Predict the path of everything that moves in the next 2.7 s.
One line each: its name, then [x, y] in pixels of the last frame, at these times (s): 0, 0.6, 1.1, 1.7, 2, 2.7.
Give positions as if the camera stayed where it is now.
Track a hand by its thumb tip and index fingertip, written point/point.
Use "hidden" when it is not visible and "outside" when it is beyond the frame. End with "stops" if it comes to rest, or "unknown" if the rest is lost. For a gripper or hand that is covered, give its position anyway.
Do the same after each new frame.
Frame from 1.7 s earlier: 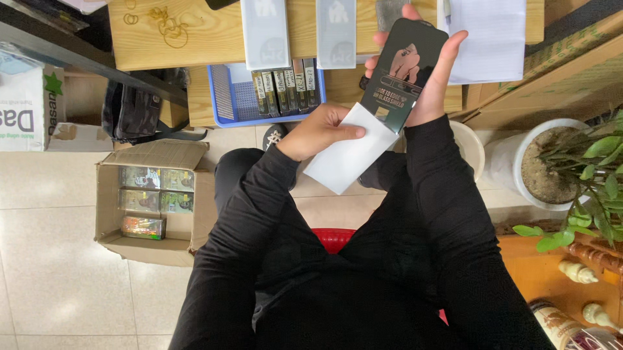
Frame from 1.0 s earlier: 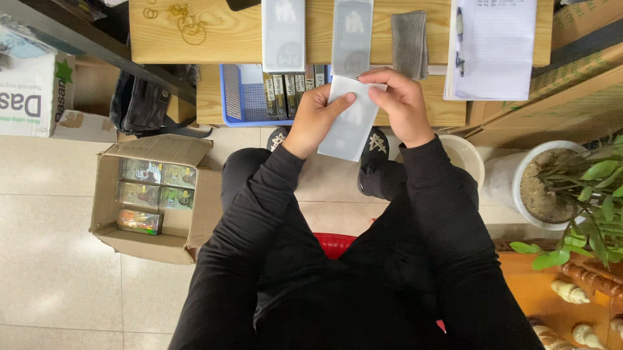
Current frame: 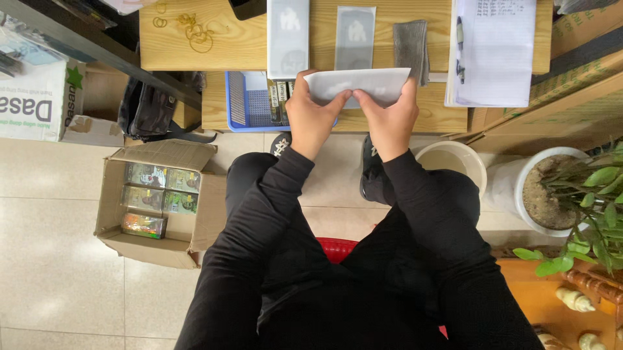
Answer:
left hand: [349, 96]/[320, 81] [323, 82]/[326, 70] [317, 80]/[303, 49] [351, 95]/[319, 92] [349, 94]/[315, 96] [327, 80]/[322, 88]
right hand: [357, 96]/[389, 94] [377, 87]/[380, 84] [369, 99]/[375, 67] [363, 94]/[386, 81] [360, 93]/[385, 84] [382, 84]/[379, 81]

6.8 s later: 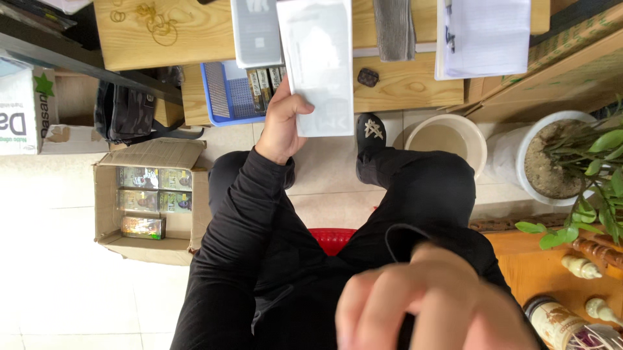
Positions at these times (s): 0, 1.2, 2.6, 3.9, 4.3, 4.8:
white translucent sleeve: [317, 66] [305, 84] [367, 161] [321, 161] [319, 163] [305, 160]
black glass screen protector with gorilla logo: hidden [295, 22] [426, 56] [325, 106] stops
left hand: [311, 113]/[322, 62] [265, 65]/[337, 67] [361, 137]/[409, 140] [292, 77]/[350, 75] [294, 75]/[345, 60] [305, 77]/[344, 71]
right hand: outside [320, 125]/[319, 125] [490, 24]/outside [379, 52]/[379, 64] [384, 72]/[389, 77] [343, 110]/[337, 58]

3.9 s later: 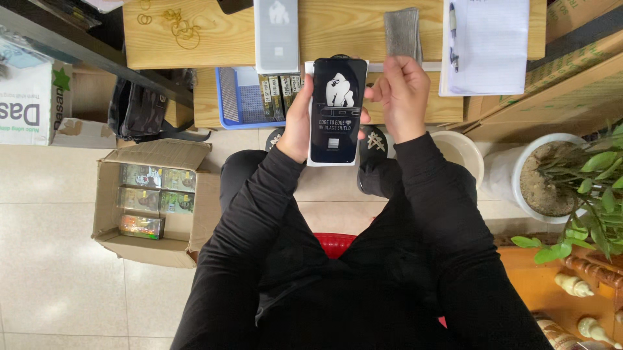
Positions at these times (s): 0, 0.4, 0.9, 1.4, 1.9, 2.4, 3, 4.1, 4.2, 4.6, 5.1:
white translucent sleeve: [331, 161] [329, 163] [316, 160] [297, 147] [303, 154] [303, 157] [302, 156] [311, 152] [309, 149] [302, 148] [304, 163]
black glass screen protector with gorilla logo: [338, 110] [337, 111] [338, 114] [302, 89] [315, 99] [326, 107] [318, 101] [313, 93] [308, 91] [303, 88] [333, 115]
left hand: [309, 81]/[363, 82] [312, 79]/[359, 69] [321, 83]/[356, 79] [272, 58]/[312, 43] [290, 66]/[329, 56] [306, 72]/[344, 66] [293, 66]/[331, 51] [286, 62]/[323, 46] [279, 59]/[324, 58] [274, 57]/[323, 61] [318, 78]/[360, 93]
right hand: [389, 64]/[388, 75] [392, 82]/[397, 87] [355, 114]/[352, 66] [312, 169]/[291, 132] [326, 156]/[302, 118] [353, 129]/[345, 77] [320, 158]/[296, 124] [352, 103]/[367, 118] [330, 136]/[333, 119] [322, 159]/[301, 124] [370, 102]/[359, 58]

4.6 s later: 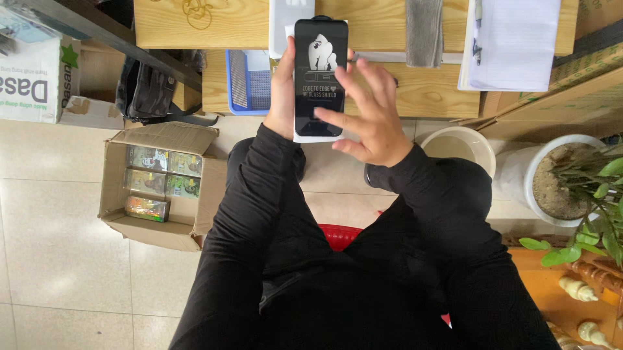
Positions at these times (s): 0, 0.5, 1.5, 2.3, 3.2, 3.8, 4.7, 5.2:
white translucent sleeve: [315, 139] [317, 155] [319, 160] [324, 159] [329, 149] [306, 120] [315, 117] [319, 117]
black glass screen protector with gorilla logo: [320, 77] [349, 106] [352, 113] [354, 109] [354, 98] [300, 58] [298, 58] [310, 63]
left hand: [291, 42]/[343, 48] [336, 66]/[379, 84] [345, 74]/[380, 93] [345, 77]/[374, 72] [331, 63]/[361, 62] [262, 34]/[307, 22] [253, 35]/[276, 10] [265, 39]/[285, 15]
right hand: [337, 151]/[316, 114] [390, 94]/[381, 47] [367, 127]/[344, 78] [375, 109]/[369, 57] [389, 95]/[386, 45] [351, 139]/[333, 93] [350, 156]/[330, 112] [343, 155]/[322, 115]

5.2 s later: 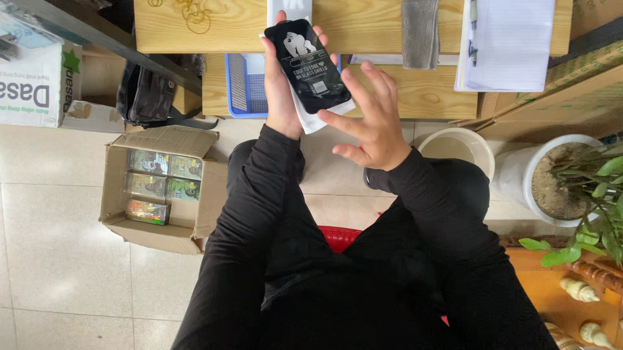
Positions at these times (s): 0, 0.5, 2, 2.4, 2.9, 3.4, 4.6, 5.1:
white translucent sleeve: [317, 119] [314, 115] [341, 136] [353, 96] [352, 93] [341, 85] [350, 90] [349, 90]
black glass screen protector with gorilla logo: [308, 66] [298, 64] [363, 107] [365, 104] [381, 102] [399, 105] [395, 101] [394, 101]
left hand: [263, 43]/[283, 19] [253, 40]/[276, 17] [374, 103]/[375, 61] [376, 116]/[365, 53] [377, 110]/[355, 46] [363, 93]/[344, 44] [366, 87]/[367, 59] [368, 90]/[365, 57]
right hand: [340, 156]/[320, 116] [354, 145]/[338, 100] [393, 101]/[368, 67] [396, 91]/[372, 60] [413, 80]/[377, 61] [439, 69]/[384, 60] [439, 61]/[390, 53] [439, 57]/[389, 50]

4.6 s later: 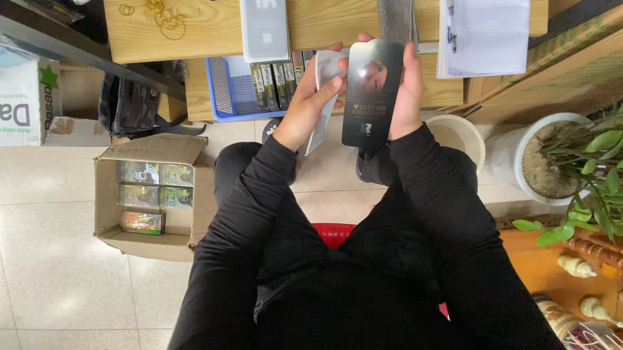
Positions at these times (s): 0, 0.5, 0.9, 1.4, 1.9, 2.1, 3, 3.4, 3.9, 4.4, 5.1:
white translucent sleeve: [325, 86] [325, 85] [320, 84] [318, 85] [321, 83] [323, 82] [325, 98] [317, 144] [323, 149] stops
black glass screen protector with gorilla logo: [372, 93] [371, 93] [368, 93] [368, 94] [372, 94] [373, 94] [348, 84] [338, 86] [341, 90] stops
left hand: [340, 81]/[341, 52] [342, 84]/[339, 51] [343, 86]/[339, 56] [343, 89]/[339, 64] [345, 93]/[340, 61] [346, 94]/[339, 57] [354, 95]/[340, 54] [316, 75]/[351, 71] [314, 78]/[362, 84] stops
right hand: [411, 49]/[362, 44] [411, 45]/[362, 41] [406, 45]/[358, 44] [408, 50]/[360, 43] [414, 53]/[363, 42] [415, 54]/[363, 43] [363, 61]/[365, 40] [371, 65]/[370, 37] [373, 73]/[375, 41] stops

